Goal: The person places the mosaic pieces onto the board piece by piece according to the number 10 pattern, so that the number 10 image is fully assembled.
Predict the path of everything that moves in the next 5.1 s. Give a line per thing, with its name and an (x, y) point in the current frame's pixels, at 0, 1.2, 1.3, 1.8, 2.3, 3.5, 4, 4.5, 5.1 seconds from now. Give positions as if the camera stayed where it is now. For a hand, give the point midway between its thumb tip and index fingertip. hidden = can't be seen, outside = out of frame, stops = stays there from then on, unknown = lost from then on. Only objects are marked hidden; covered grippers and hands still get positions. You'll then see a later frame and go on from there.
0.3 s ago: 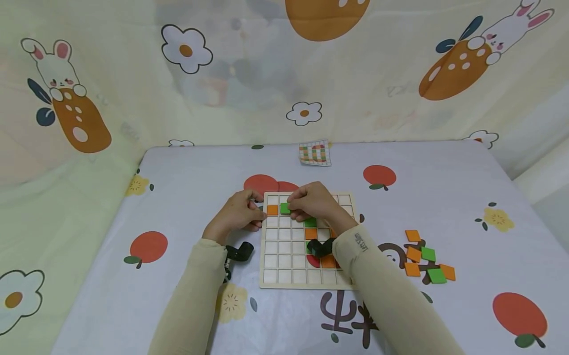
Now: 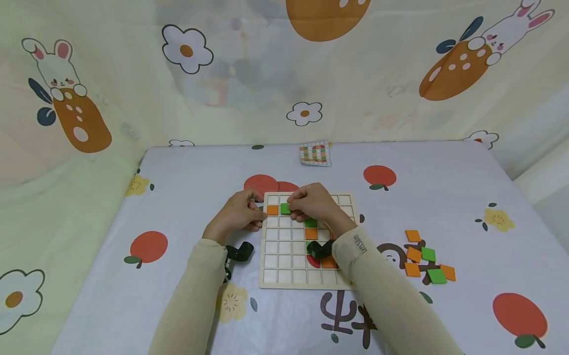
orange square tile: (413, 236) (413, 236) (413, 236) hidden hidden (327, 217) (296, 218) (285, 219) (284, 221)
right hand: (296, 203) (299, 202) (304, 202) (389, 218) (414, 232) (339, 213) (307, 213) (296, 214) (296, 215)

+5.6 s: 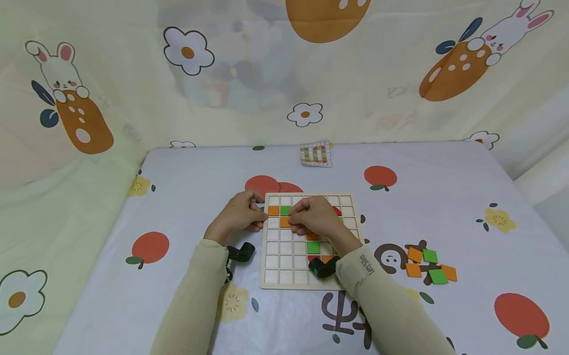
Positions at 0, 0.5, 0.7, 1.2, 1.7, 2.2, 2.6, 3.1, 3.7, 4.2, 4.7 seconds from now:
green square tile: (430, 256) (430, 256) (430, 256) (430, 256) (429, 255) (425, 251) (423, 249) (406, 240) (326, 231) (292, 230) (287, 232)
right hand: (297, 217) (319, 213) (355, 218) (426, 230) (429, 244) (432, 254) (428, 250) (413, 234) (337, 224) (304, 225) (297, 227)

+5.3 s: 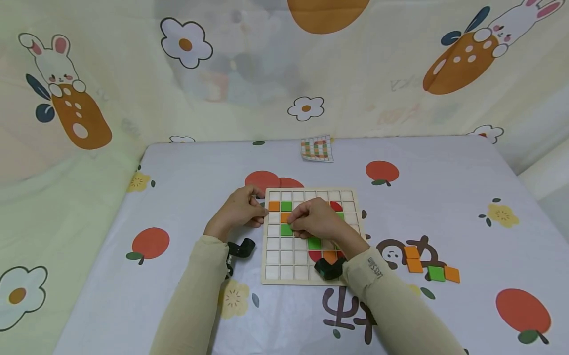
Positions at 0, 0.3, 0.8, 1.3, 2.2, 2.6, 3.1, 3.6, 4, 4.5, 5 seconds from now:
orange square tile: (412, 252) (412, 252) (412, 252) (412, 252) (402, 247) (361, 241) (315, 239) (297, 239) (289, 241) stops
right hand: (298, 223) (299, 222) (337, 219) (407, 236) (408, 243) (369, 233) (326, 232) (308, 233) (301, 235) stops

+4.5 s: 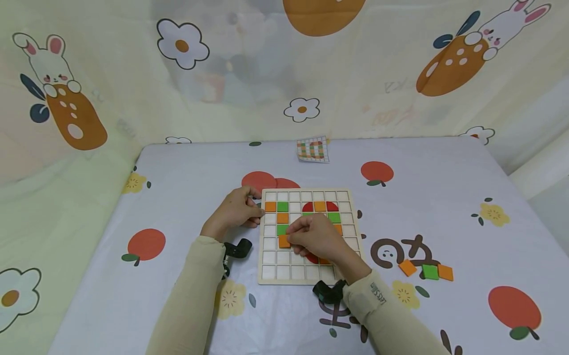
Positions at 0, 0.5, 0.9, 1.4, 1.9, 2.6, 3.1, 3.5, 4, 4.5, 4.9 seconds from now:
green square tile: (430, 271) (430, 271) (430, 271) (430, 271) (429, 273) (428, 274) (425, 278) (409, 274) (355, 264) (307, 256) (291, 255)
right hand: (295, 236) (295, 236) (296, 237) (313, 234) (403, 254) (432, 270) (428, 274) (416, 269) (366, 257) (320, 251) (303, 248)

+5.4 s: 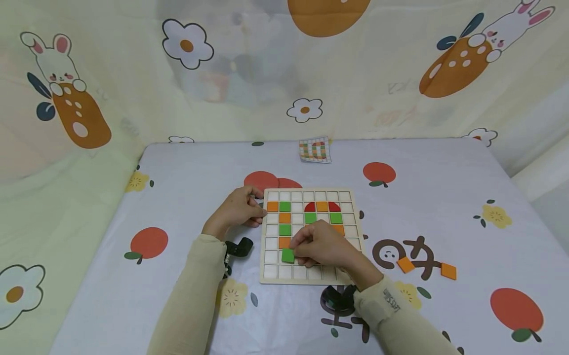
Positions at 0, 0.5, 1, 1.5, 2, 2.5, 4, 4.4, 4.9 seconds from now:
orange square tile: (405, 264) (405, 264) (405, 264) (405, 264) (402, 264) (380, 261) (284, 256) (276, 256) (271, 256)
right hand: (300, 248) (299, 248) (334, 243) (404, 255) (407, 264) (387, 258) (297, 249) (289, 250) (284, 249)

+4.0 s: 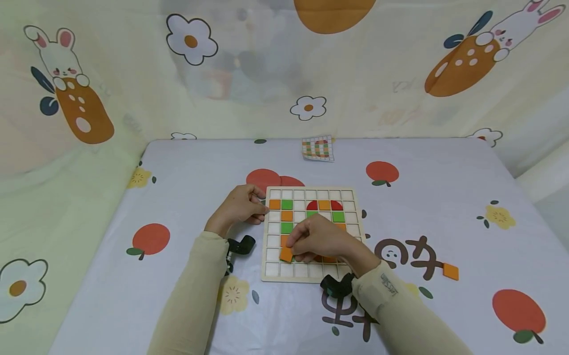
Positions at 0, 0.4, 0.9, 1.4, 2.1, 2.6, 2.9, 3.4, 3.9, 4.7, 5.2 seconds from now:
orange square tile: (286, 254) (278, 255) (273, 254) stops
orange square tile: (451, 271) (451, 271) (451, 271) (451, 271) (451, 271) (451, 271) (438, 269) (389, 255) (336, 247) (303, 252) (300, 256)
right hand: (299, 248) (291, 248) (286, 247) (295, 243) (433, 254) (449, 269) (440, 267) (395, 248) (346, 240) (314, 244) (313, 247)

